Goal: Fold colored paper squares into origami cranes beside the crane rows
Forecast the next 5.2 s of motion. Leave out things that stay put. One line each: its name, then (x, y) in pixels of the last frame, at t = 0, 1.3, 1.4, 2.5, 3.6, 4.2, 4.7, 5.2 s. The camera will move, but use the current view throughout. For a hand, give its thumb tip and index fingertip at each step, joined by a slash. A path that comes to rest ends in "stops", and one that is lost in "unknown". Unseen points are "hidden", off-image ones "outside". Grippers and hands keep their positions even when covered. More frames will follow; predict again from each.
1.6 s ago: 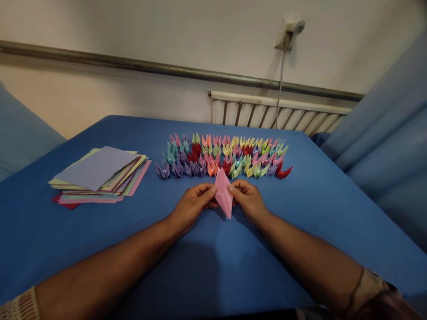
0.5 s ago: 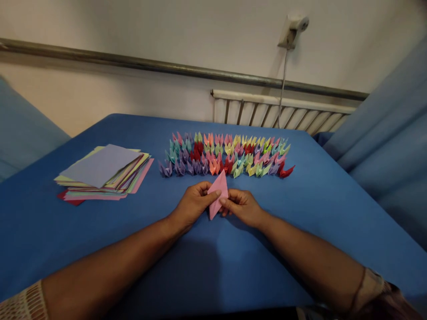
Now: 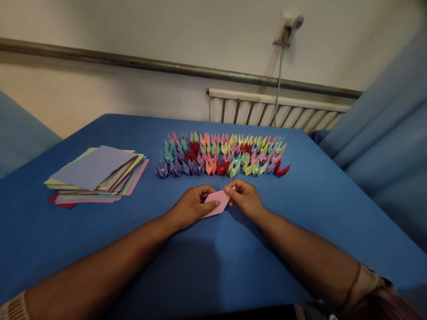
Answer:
left hand: (221, 204)/(218, 202) (220, 201)/(224, 196) (221, 199)/(224, 196) (220, 199)/(221, 201) (216, 200)/(219, 199) (220, 199)/(222, 197) (216, 207)/(223, 198) (213, 202)/(216, 203)
right hand: (223, 188)/(227, 194) (242, 200)/(232, 194) (241, 204)/(229, 198) (238, 206)/(232, 192) (232, 216)/(233, 196) (235, 206)/(230, 193) (226, 209)/(219, 198) (219, 203)/(218, 201)

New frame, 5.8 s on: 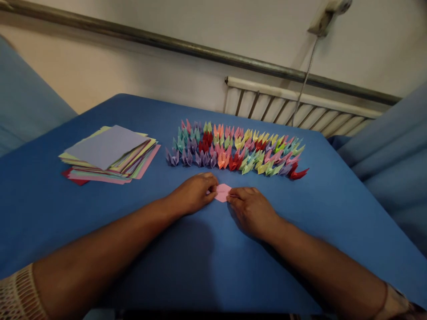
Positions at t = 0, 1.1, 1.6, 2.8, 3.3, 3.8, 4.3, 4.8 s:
left hand: (215, 192)/(215, 195) (220, 189)/(222, 184) (221, 189)/(223, 186) (222, 199)/(224, 199) (222, 198)/(223, 198) (223, 190)/(221, 193) (219, 188)/(219, 191) (224, 190)/(221, 188)
right hand: (232, 205)/(225, 200) (228, 205)/(221, 198) (228, 205)/(221, 198) (230, 203)/(222, 197) (234, 208)/(225, 201) (231, 204)/(222, 195) (230, 202)/(225, 191) (225, 189)/(228, 184)

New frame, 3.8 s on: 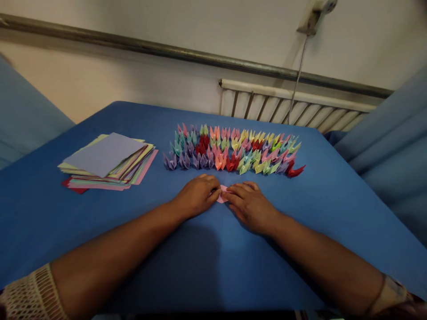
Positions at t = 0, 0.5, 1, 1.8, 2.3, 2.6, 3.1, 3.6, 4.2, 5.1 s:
partly folded pink origami paper: (222, 194) (222, 193) (221, 193) (220, 186) (218, 186) (217, 187) (217, 186) (215, 186) (214, 185) (217, 188)
left hand: (221, 192)/(219, 195) (218, 190)/(218, 192) (223, 192)/(219, 189) (217, 187)/(217, 187) (215, 187)/(215, 189) (213, 195)/(213, 192) (212, 188)/(212, 190) (212, 188)/(212, 184) (214, 187)/(215, 181) (217, 193)/(217, 191)
right hand: (229, 205)/(221, 197) (229, 203)/(224, 193) (223, 190)/(227, 185) (220, 187)/(222, 188) (221, 188)/(221, 189) (221, 193)/(222, 193) (224, 189)/(222, 190) (225, 197)/(216, 194) (224, 199)/(215, 195) (221, 194)/(217, 192)

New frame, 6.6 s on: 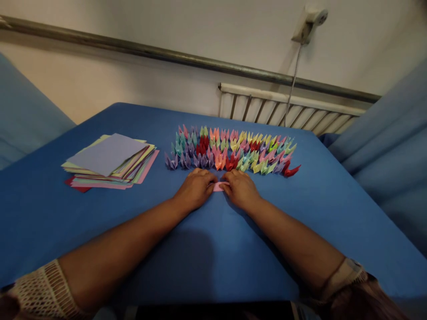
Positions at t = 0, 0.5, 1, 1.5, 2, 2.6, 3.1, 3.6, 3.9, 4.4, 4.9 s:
left hand: (214, 185)/(218, 183) (218, 186)/(219, 185) (217, 186)/(216, 187) (217, 185)/(219, 185) (218, 187)/(221, 186) (223, 181)/(217, 184) (220, 179)/(216, 185) (220, 179)/(216, 181) (221, 177)/(218, 180) (217, 174)/(215, 180) (213, 170)/(217, 179)
right hand: (221, 185)/(223, 180) (219, 187)/(223, 185) (221, 186)/(222, 186) (221, 186)/(225, 186) (221, 187)/(221, 184) (218, 178)/(222, 182) (221, 176)/(225, 183) (218, 181)/(225, 185) (216, 183)/(223, 187) (214, 185)/(218, 187) (214, 185)/(218, 187)

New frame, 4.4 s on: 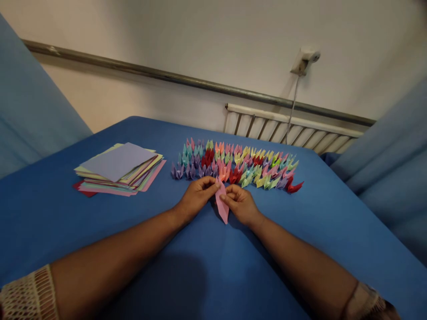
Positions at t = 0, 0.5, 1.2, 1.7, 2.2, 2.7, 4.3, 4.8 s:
partly folded pink origami paper: (222, 201) (222, 201) (222, 202) (224, 198) (228, 190) (226, 191) (224, 193) (226, 189)
left hand: (222, 184)/(221, 191) (219, 180)/(223, 190) (222, 182)/(219, 185) (224, 183)/(220, 186) (228, 192)/(220, 189) (227, 190)/(224, 191) (224, 187)/(221, 190) (224, 187)/(222, 186)
right hand: (219, 196)/(223, 198) (219, 196)/(222, 199) (220, 195)/(223, 198) (222, 192)/(224, 196) (228, 185)/(231, 190) (228, 186)/(230, 190) (221, 193)/(224, 196) (224, 190)/(226, 194)

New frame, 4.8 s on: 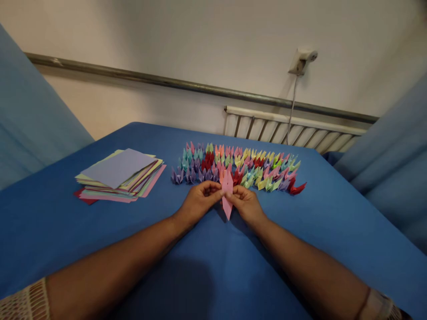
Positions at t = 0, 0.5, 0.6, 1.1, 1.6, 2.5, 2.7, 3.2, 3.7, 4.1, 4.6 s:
partly folded pink origami paper: (227, 193) (225, 193) (224, 194) (226, 193) (226, 193) (224, 197) (224, 197) (225, 202) (225, 200) (228, 195) (222, 189)
left hand: (225, 191)/(223, 190) (224, 193)/(220, 193) (223, 193)/(218, 191) (222, 193)/(224, 190) (223, 196)/(223, 190) (225, 193)/(219, 194) (226, 194)/(221, 188) (228, 194)/(225, 198) (225, 191)/(221, 189) (229, 199)/(228, 195) (224, 189)/(225, 193)
right hand: (225, 194)/(227, 198) (228, 190)/(230, 202) (227, 191)/(229, 202) (230, 191)/(229, 190) (230, 192)/(228, 188) (226, 192)/(230, 188) (225, 193)/(230, 195) (229, 189)/(232, 201) (228, 190)/(231, 199) (229, 192)/(229, 197) (228, 194)/(229, 191)

